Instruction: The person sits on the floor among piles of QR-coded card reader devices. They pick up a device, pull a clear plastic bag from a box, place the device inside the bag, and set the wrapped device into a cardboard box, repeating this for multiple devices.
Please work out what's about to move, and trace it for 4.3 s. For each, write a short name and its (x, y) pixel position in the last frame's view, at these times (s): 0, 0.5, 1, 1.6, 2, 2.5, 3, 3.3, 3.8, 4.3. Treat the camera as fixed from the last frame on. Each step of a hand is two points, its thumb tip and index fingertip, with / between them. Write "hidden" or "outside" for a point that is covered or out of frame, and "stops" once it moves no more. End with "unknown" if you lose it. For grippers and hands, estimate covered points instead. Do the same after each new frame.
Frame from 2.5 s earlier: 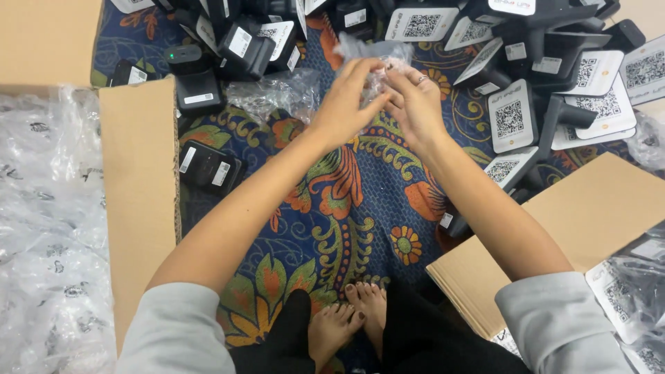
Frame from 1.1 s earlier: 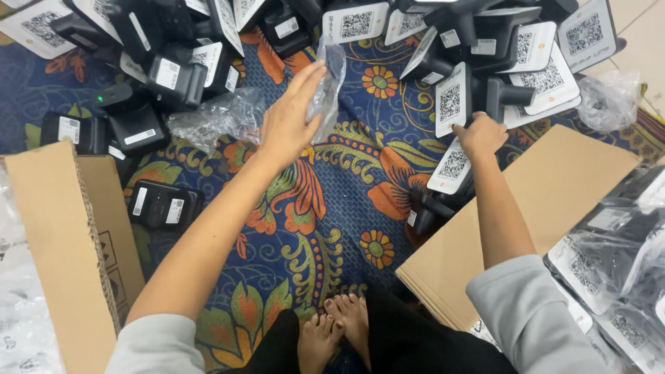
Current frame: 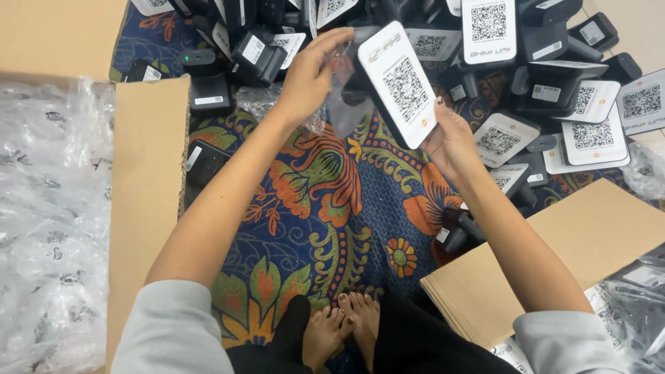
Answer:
black payment device with white QR face: (396, 85) (340, 105) (370, 72) (381, 66) (356, 74) (417, 109) (636, 202) outside (626, 285) (617, 288)
clear plastic bag: (345, 93) (334, 102) (381, 77) (390, 80) (371, 87) (429, 118) (625, 200) outside (624, 283) (613, 283)
left hand: (336, 65)/(355, 34) (396, 140)/(417, 118) (439, 151)/(461, 138) (437, 204)/(461, 196) (366, 115)/(390, 95) (412, 120)/(434, 113) outside outside (570, 285)/(638, 255) (573, 290)/(611, 246)
right hand: (439, 101)/(417, 101) (402, 125)/(392, 117) (415, 122)/(406, 111) (424, 116)/(411, 107) (407, 108)/(394, 110) (436, 126)/(445, 95) outside outside outside/(647, 307) (638, 312)/(640, 314)

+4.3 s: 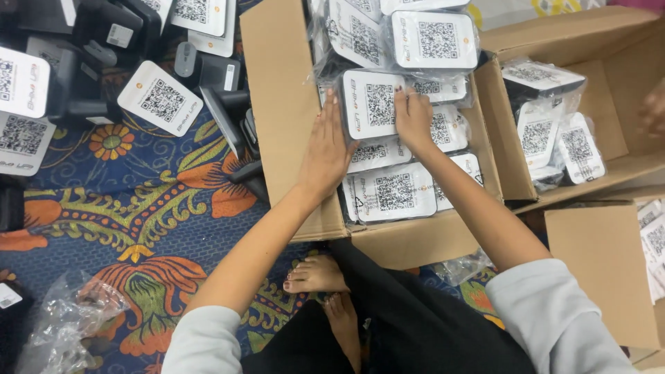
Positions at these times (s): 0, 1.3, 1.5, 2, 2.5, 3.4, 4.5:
clear plastic bag: (370, 104) (358, 97) (358, 97) hidden hidden hidden hidden
clear plastic bag: hidden hidden hidden hidden outside outside (95, 324)
left hand: (359, 143)/(332, 101) (339, 152)/(309, 94) (275, 161)/(207, 109) outside outside outside (74, 341)/(38, 360)
right hand: (399, 95)/(404, 90) (350, 112)/(370, 66) (295, 157)/(285, 111) outside outside outside (130, 292)/(106, 290)

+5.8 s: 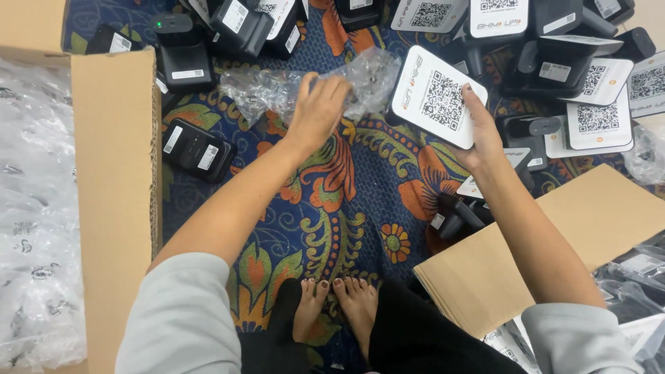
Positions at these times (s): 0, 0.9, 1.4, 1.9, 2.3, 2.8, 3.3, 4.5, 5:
black payment device with white QR face: (439, 97) (371, 105) (389, 84) (355, 54) (380, 47) (339, 65) (335, 74) outside outside
clear plastic bag: (366, 81) (353, 49) (349, 35) (356, 56) (387, 72) (360, 75) (356, 76) outside outside
left hand: (336, 104)/(348, 87) (335, 58)/(357, 36) (340, 103)/(360, 81) (411, 138)/(437, 113) (392, 175)/(419, 157) (359, 78)/(387, 56) (352, 86)/(383, 58) outside outside/(648, 339)
right hand: (468, 88)/(450, 86) (390, 111)/(391, 95) (409, 91)/(403, 86) (406, 85)/(390, 73) (410, 70)/(400, 55) (392, 71)/(376, 56) (395, 110)/(436, 79) outside outside

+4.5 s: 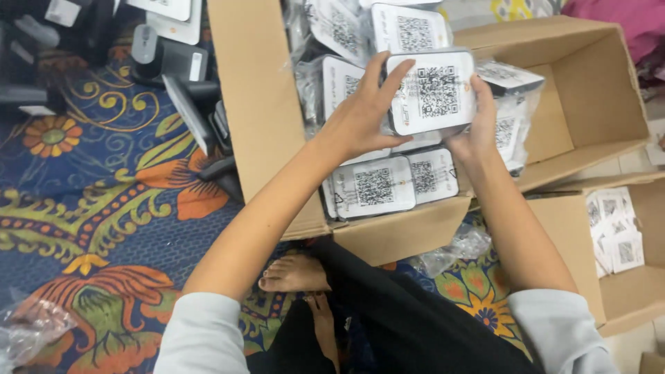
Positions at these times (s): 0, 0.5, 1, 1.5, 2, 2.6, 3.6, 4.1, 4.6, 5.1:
black payment device with white QR face: (431, 91) (399, 98) (410, 81) (410, 81) hidden hidden hidden hidden hidden hidden
clear plastic bag: (431, 91) (397, 99) (408, 83) (408, 83) hidden hidden hidden hidden hidden hidden
clear plastic bag: hidden hidden hidden hidden hidden hidden outside (6, 355) outside outside
left hand: (406, 143)/(414, 65) (390, 139)/(366, 78) (394, 103)/(367, 53) (52, 70)/outside outside outside unknown
right hand: (473, 77)/(447, 66) (415, 94)/(413, 90) (434, 71)/(421, 71) (145, 54)/(118, 48) outside outside outside outside/(1, 327) (21, 276)/outside outside

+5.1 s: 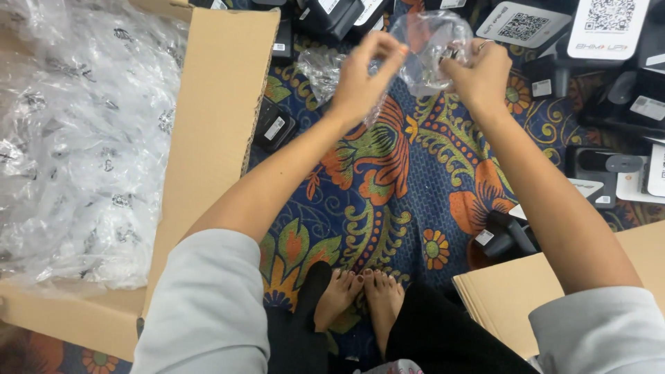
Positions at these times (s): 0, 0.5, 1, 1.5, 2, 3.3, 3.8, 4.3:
black payment device with white stickers and QR face: (272, 127) (250, 111) (345, 109) (387, 85) (373, 80) (422, 90) (423, 103) (427, 99)
clear plastic bag: (431, 52) (428, 62) (433, 74) (450, 38) (451, 39) (413, 26) (431, 29) (436, 44)
left hand: (399, 66)/(394, 64) (280, 117)/(272, 112) (344, 99)/(330, 92) (398, 43)/(380, 46) (396, 46)/(360, 29) (407, 82)/(399, 75) (434, 53)/(436, 39) (435, 118)/(440, 68)
right hand: (445, 64)/(452, 54) (445, 83)/(454, 57) (462, 90)/(446, 61) (468, 76)/(468, 32) (423, 92)/(410, 54) (456, 77)/(445, 82) (453, 81)/(444, 84) (461, 80)/(451, 79)

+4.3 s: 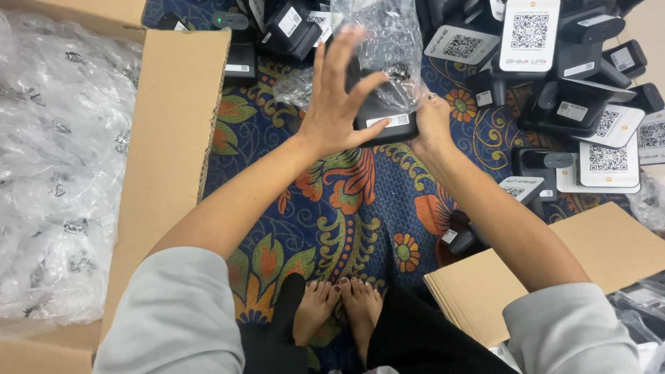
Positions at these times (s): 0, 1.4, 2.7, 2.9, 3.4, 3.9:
black payment device with white stickers and QR face: (384, 104) (368, 93) (659, 360) (627, 370) (595, 360) (574, 354)
clear plastic bag: (382, 54) (421, 102) (655, 356) (622, 364) (587, 354) (571, 349)
left hand: (389, 122)/(385, 77) (494, 105)/(499, 92) outside/(655, 334) (569, 342)/(607, 331) (523, 337)/(595, 315) (554, 306)/(635, 295)
right hand: (409, 84)/(400, 85) (422, 126)/(498, 85) (632, 366)/outside (539, 340)/(646, 342) (504, 327)/(589, 322) (499, 334)/(551, 312)

